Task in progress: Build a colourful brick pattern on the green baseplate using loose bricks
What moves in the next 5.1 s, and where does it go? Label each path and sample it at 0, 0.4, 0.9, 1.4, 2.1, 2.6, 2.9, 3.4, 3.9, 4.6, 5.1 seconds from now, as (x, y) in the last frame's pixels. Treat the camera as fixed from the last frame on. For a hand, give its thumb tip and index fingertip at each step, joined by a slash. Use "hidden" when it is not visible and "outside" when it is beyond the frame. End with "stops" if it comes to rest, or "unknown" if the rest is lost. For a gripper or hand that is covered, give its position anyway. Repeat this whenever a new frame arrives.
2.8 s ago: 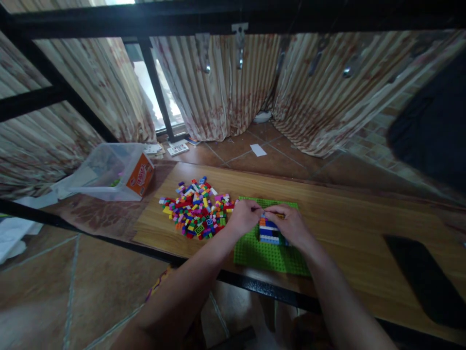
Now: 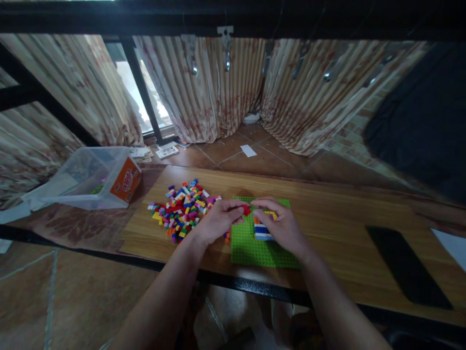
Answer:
small red brick: (246, 209) (254, 208) (272, 209) (265, 212) (266, 213) (266, 214) (266, 213) (266, 212) stops
left hand: (248, 211)/(252, 213) (257, 212)/(255, 200) (250, 213)/(254, 212) (252, 216)/(257, 218) (251, 217)/(256, 219) (252, 222)/(265, 214) (254, 222)/(264, 214) (257, 226)/(264, 216) (220, 209)/(226, 213) (187, 233)/(192, 231) (181, 218)/(186, 216)
right hand: (255, 212)/(250, 206) (256, 214)/(250, 207) (272, 211)/(270, 210) (262, 215)/(262, 212) (268, 216)/(263, 213) (267, 216)/(262, 213) (267, 215)/(261, 214) (266, 217)/(261, 213) (271, 214)/(267, 209) (270, 209)/(266, 205) (264, 210)/(260, 209)

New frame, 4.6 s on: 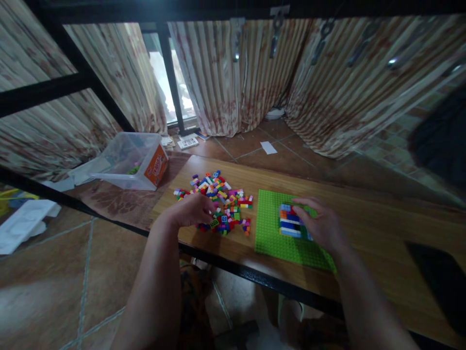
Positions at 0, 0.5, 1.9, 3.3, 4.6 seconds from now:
light blue brick: hidden hidden hidden (288, 200) (299, 208)
left hand: (210, 220)/(214, 219) (204, 205)/(209, 204) (213, 174)/(214, 168) (292, 199)/(288, 197) (282, 212)/(288, 209)
right hand: (296, 207)/(291, 203) (289, 207)/(284, 206) (286, 208)/(282, 206) (291, 207)/(287, 198) (300, 208)/(294, 208)

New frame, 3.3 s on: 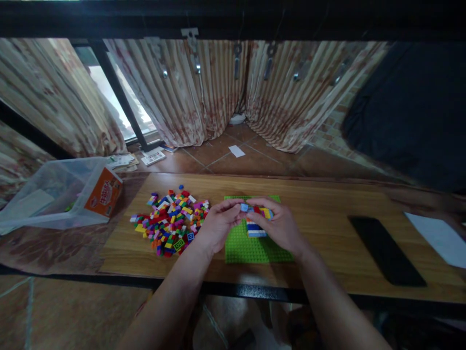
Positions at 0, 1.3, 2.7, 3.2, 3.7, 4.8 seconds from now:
light blue brick: (245, 207) (262, 210) stops
small lime green brick: hidden hidden hidden hidden (187, 232) (272, 204)
left hand: (247, 206)/(245, 204) (246, 217)/(251, 213) (190, 187)/(189, 183) (161, 187)/(162, 183) (167, 188)/(165, 184) (216, 195)/(213, 192)
right hand: (249, 214)/(245, 205) (262, 210)/(258, 211) (225, 231)/(220, 230) (174, 259)/(170, 247) (185, 236)/(181, 231) (274, 206)/(270, 202)

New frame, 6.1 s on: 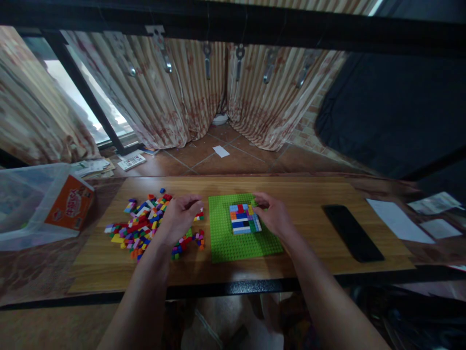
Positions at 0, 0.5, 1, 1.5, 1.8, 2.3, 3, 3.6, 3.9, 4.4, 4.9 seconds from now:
long red brick: hidden hidden hidden hidden hidden hidden hidden hidden hidden (185, 239) (193, 234)
left hand: (206, 204)/(206, 202) (206, 204)/(206, 203) (205, 205)/(206, 207) (204, 206)/(206, 209) (205, 207)/(207, 211) (202, 206)/(204, 208) (168, 199)/(173, 195) (160, 200)/(165, 198) (145, 200)/(149, 197) (138, 202)/(142, 201) (141, 202)/(143, 202)
right hand: (255, 208)/(250, 195) (256, 211)/(247, 195) (251, 205)/(248, 196) (250, 201)/(248, 199) (248, 202)/(247, 198) (250, 202)/(246, 200) (206, 244)/(200, 241) (194, 242)/(190, 241) (193, 238)/(189, 236) (187, 249)/(181, 249) (198, 237)/(196, 233)

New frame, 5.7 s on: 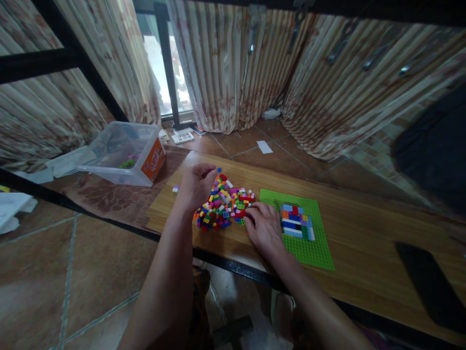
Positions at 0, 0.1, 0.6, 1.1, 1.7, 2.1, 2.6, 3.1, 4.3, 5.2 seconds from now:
long red brick: (243, 214) (243, 214) (244, 211) (257, 208) (305, 210) (312, 213) (311, 213) (315, 213) (309, 217) (317, 217)
left hand: (218, 174)/(219, 178) (219, 173)/(220, 176) (223, 178)/(225, 182) (251, 203)/(252, 207) (279, 210)/(280, 214) (284, 216)/(291, 207) (293, 227)/(300, 211) (296, 228)/(299, 211) (287, 222)/(292, 208) (287, 223)/(292, 209)
right hand: (246, 217)/(244, 214) (245, 216)/(243, 214) (250, 215)/(248, 215) (258, 213)/(256, 213) (307, 212)/(301, 212) (313, 215)/(309, 214) (310, 215)/(310, 214) (317, 207)/(311, 211) (308, 220)/(306, 224) (312, 224)/(312, 225)

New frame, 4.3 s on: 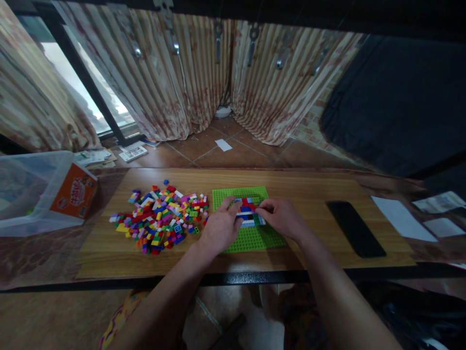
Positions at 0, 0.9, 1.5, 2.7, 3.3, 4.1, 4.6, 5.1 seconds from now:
left hand: (239, 218)/(242, 203) (240, 219)/(242, 204) (240, 220)/(242, 204) (238, 219)/(241, 202) (185, 218)/(196, 211) (188, 216)/(192, 213) (207, 209)/(216, 208) (222, 221)/(233, 211)
right hand: (257, 210)/(257, 214) (263, 212)/(263, 212) (257, 210)/(261, 211) (254, 209)/(258, 212) (256, 205)/(258, 201) (265, 197)/(265, 196) (257, 197)/(252, 196) (227, 225)/(219, 215)

